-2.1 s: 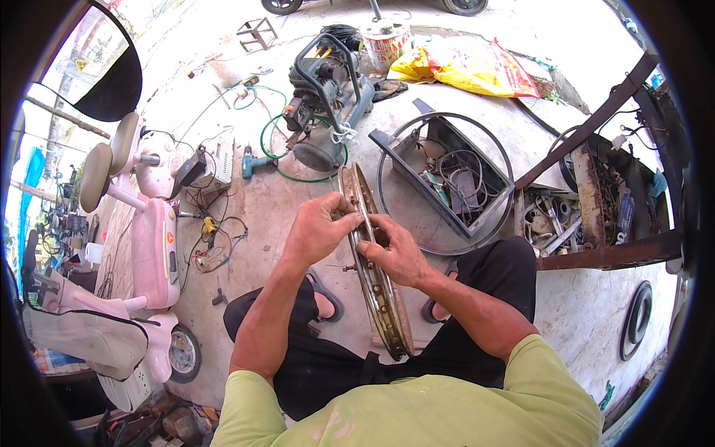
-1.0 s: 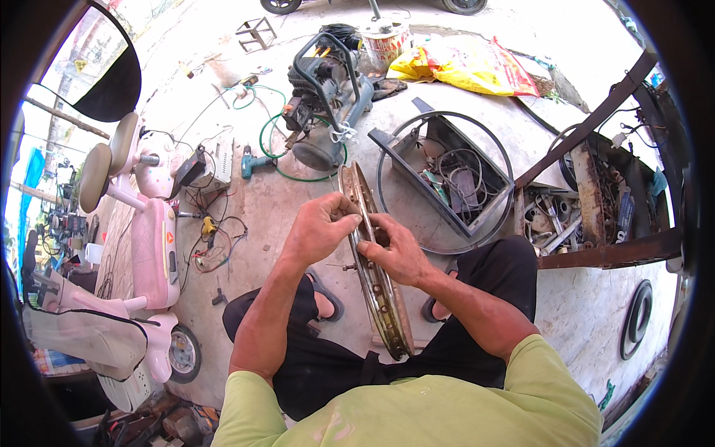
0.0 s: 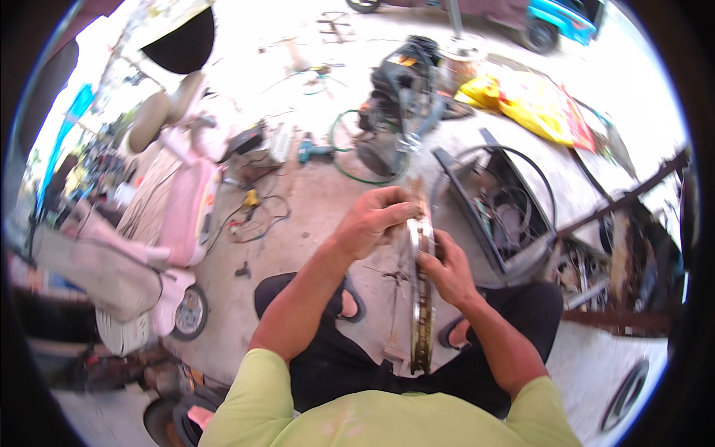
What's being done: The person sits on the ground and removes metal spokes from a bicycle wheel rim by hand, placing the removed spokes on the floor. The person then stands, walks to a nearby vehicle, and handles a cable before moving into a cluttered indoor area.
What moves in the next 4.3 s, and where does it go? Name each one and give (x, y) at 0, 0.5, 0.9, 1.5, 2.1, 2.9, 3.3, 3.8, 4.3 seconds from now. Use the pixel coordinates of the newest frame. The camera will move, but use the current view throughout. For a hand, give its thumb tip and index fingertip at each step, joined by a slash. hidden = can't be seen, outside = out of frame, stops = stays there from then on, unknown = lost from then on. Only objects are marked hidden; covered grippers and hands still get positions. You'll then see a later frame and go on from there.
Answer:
wheel hub with loose metal spokes: (403, 276) (391, 282) (395, 287) (411, 283) (404, 287) (419, 284) (426, 290) (428, 287) (421, 284)
left hand: (410, 205)/(410, 211) (414, 206)/(417, 222) (414, 193)/(420, 215) (416, 173)/(420, 198) (415, 227)/(410, 218) (408, 229)/(406, 221) (414, 229)/(412, 223) (415, 225)/(413, 220) (421, 232)/(419, 226)
right hand: (420, 257)/(422, 234) (422, 253)/(419, 232) (423, 259)/(419, 244) (439, 238)/(439, 244) (412, 253)/(415, 243) (412, 249)/(410, 232) (418, 249)/(416, 237) (417, 247)/(417, 236) (423, 251)/(422, 233)

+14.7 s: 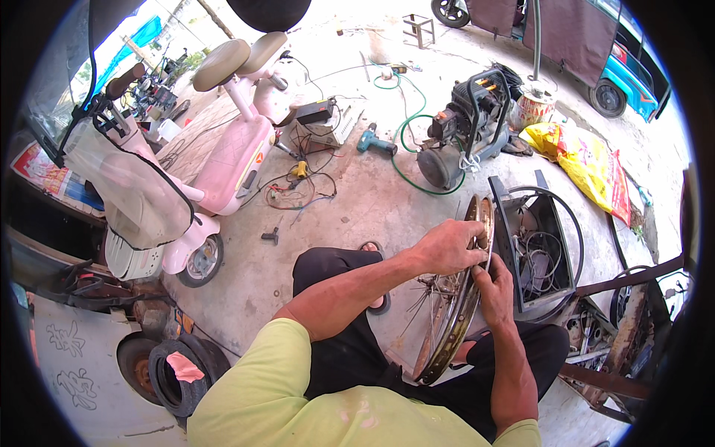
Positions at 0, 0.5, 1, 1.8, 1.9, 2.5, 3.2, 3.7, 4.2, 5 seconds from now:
rusty metal bicycle wheel rim: (458, 294) (458, 294) (457, 294) (470, 261) (466, 275) (458, 283) (465, 285) (473, 286) (477, 262) (489, 264)
wheel hub with loose metal spokes: (439, 286) (439, 286) (438, 286) (442, 283) (443, 282) (443, 279) (448, 281) (452, 282) (459, 260) (470, 266)
left hand: (479, 253)/(477, 243) (479, 253)/(478, 244) (478, 254)/(478, 246) (469, 332)/(487, 339) (429, 405)/(457, 402) (419, 429)/(447, 429) (454, 182)/(466, 194) (450, 171)/(465, 189) (454, 184)/(464, 203) (469, 294)/(470, 289)
right hand: (475, 267)/(474, 257) (475, 267)/(474, 258) (475, 266)/(473, 258) (465, 269)/(467, 257) (466, 270)/(467, 260) (461, 270)/(464, 257) (474, 260)/(472, 255) (488, 258)/(483, 255) (497, 251)/(494, 235) (510, 253)/(509, 241)

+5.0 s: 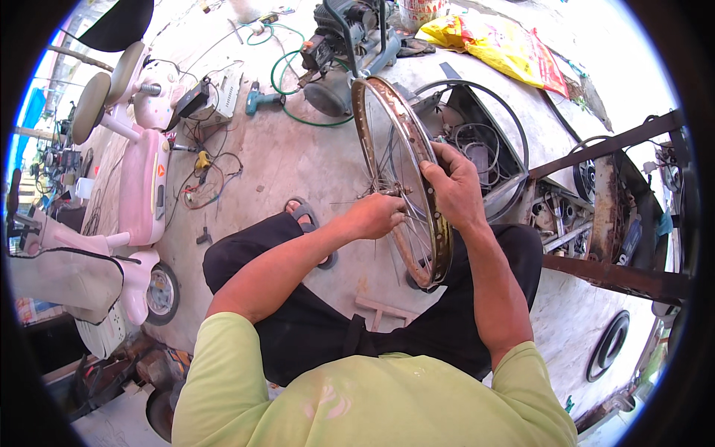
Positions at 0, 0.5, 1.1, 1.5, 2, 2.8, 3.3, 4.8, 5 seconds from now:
rusty metal bicycle wheel rim: (404, 183) (414, 177) (413, 179) (410, 190) (416, 183) (422, 182) (410, 181) (390, 194) (389, 195)
wheel hub with loose metal spokes: (388, 191) (389, 190) (384, 184) (386, 180) (343, 177) (235, 167) (169, 195) (183, 308) (188, 306)
left hand: (403, 220)/(403, 212) (385, 205)/(378, 205) (367, 167)/(365, 180) (380, 170)/(375, 179) (321, 147)/(323, 163) (171, 133)/(186, 147) (128, 195)/(140, 200) (192, 301)/(194, 303) (212, 299)/(214, 302)
right hand: (426, 163)/(421, 149) (439, 153)/(432, 147) (432, 148)/(423, 147) (428, 155)/(422, 156) (448, 145)/(440, 143) (487, 127)/(480, 130) (466, 123)/(460, 125) (440, 140)/(437, 154) (437, 140)/(434, 152)

